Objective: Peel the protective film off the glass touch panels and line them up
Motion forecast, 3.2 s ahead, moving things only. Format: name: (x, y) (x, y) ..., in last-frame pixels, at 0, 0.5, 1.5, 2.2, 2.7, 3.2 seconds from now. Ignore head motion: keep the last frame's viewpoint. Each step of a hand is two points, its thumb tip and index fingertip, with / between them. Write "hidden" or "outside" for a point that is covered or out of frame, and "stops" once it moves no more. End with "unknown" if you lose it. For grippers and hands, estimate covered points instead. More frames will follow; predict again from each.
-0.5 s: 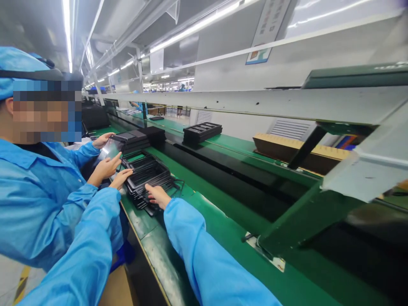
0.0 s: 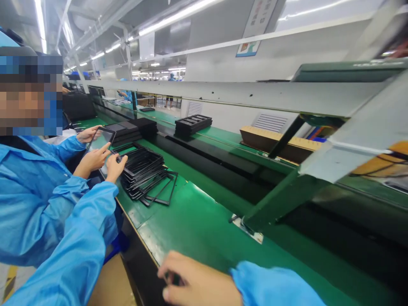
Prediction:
stack of black plastic frames: (140, 162) (161, 179) stops
glass touch panel: hidden outside outside (204, 244) (211, 251) (211, 251)
left hand: (127, 157)/(122, 154) (239, 304)/(240, 286) outside (202, 260)/(215, 248) outside outside
right hand: (167, 298)/(159, 282) outside unknown

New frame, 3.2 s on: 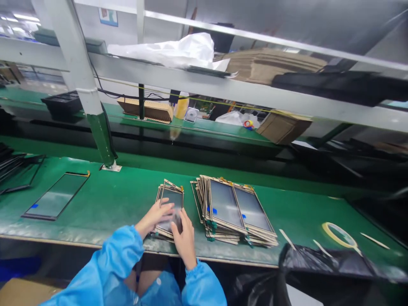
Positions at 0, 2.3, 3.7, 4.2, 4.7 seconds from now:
glass touch panel: (169, 208) (153, 209) (159, 233) (103, 209) (100, 203)
left hand: (171, 202)/(170, 199) (151, 206)/(154, 193) (137, 216)/(158, 216) (100, 203)/(100, 195) (110, 200)/(109, 187)

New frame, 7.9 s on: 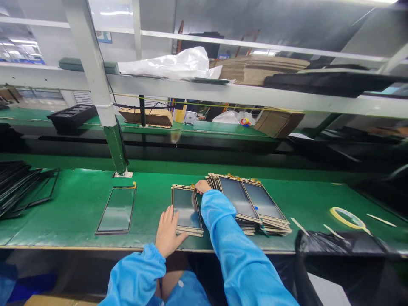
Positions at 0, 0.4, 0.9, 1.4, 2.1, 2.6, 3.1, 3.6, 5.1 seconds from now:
glass touch panel: (186, 208) (186, 205) (178, 226) (171, 250) (165, 278) (166, 229) (178, 260) (189, 274) (166, 214)
thin backing film strip: hidden hidden hidden hidden (167, 235) (254, 262) hidden hidden hidden
left hand: (185, 234)/(179, 213) (184, 234)/(179, 213) (169, 217)/(176, 214) (167, 235)/(173, 235) (169, 251)/(173, 255) (166, 219)/(169, 214) (182, 246)/(185, 249) (188, 250)/(193, 254) (164, 224)/(165, 208)
right hand: (192, 181)/(194, 182) (187, 183)/(189, 187) (201, 196)/(192, 206) (201, 214)/(201, 230) (186, 223)/(189, 227) (312, 258)/(307, 255) (248, 245)/(239, 238) (218, 229)/(217, 234) (190, 238)/(190, 245)

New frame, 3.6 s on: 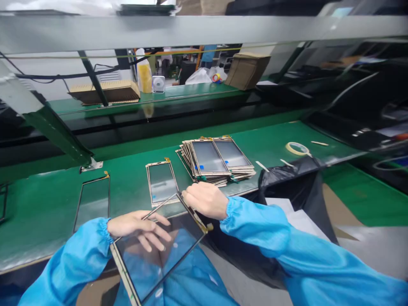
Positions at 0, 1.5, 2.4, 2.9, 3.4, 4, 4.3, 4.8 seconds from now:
glass touch panel: (158, 248) (134, 199) (160, 220) (47, 223) (46, 216) stops
glass touch panel: (163, 182) (163, 182) (163, 182) (163, 182) (163, 182) (163, 184) (164, 183) (148, 218)
thin backing film strip: hidden (156, 227) (108, 174) hidden hidden hidden hidden hidden
left hand: (159, 225)/(168, 225) (131, 210)/(130, 194) (136, 203)/(160, 200) (46, 224)/(45, 218) (49, 208)/(38, 203) (148, 178)/(150, 178) (163, 176)/(162, 173) (143, 211)/(150, 202)
right hand: (186, 197)/(187, 200) (168, 210)/(169, 215) (131, 172)/(135, 176) unknown

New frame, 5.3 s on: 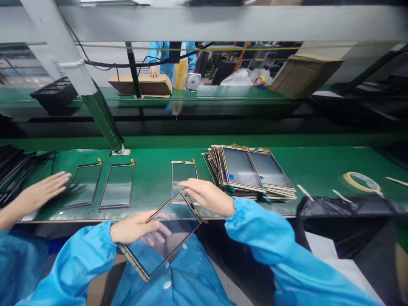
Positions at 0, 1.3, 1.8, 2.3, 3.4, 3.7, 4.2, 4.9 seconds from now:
glass touch panel: (161, 235) (170, 183) (163, 184) (165, 180) (80, 186) (87, 185) stops
glass touch panel: (184, 178) (184, 178) (184, 178) (184, 178) (184, 178) (184, 178) (187, 182) (184, 186)
thin backing film strip: hidden hidden (171, 220) (173, 212) hidden hidden hidden hidden
left hand: (163, 221)/(171, 219) (165, 183)/(165, 173) (161, 191)/(158, 175) (167, 188)/(163, 174) (78, 186)/(75, 177) (84, 179)/(77, 174) (170, 173)/(174, 174) (183, 180)/(181, 174)

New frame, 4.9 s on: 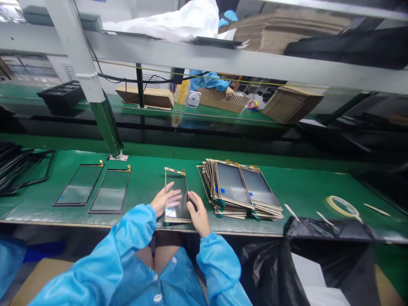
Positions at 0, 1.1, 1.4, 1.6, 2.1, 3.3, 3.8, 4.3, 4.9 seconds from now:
glass touch panel: (177, 196) (143, 252) (152, 254) (154, 235) (160, 188) (163, 194) (153, 204) (146, 195) (153, 190)
left hand: (176, 190)/(174, 184) (153, 232)/(155, 234) (157, 227)/(161, 231) (157, 210)/(161, 211) (154, 186)/(155, 175) (155, 192)/(161, 186) (150, 197)/(151, 192) (144, 188)/(138, 181) (222, 195)/(222, 189)
right hand: (189, 202)/(189, 193) (174, 206)/(171, 210) (177, 206)/(179, 208) (194, 213)/(191, 214) (297, 290)/outside (165, 207)/(165, 212) unknown

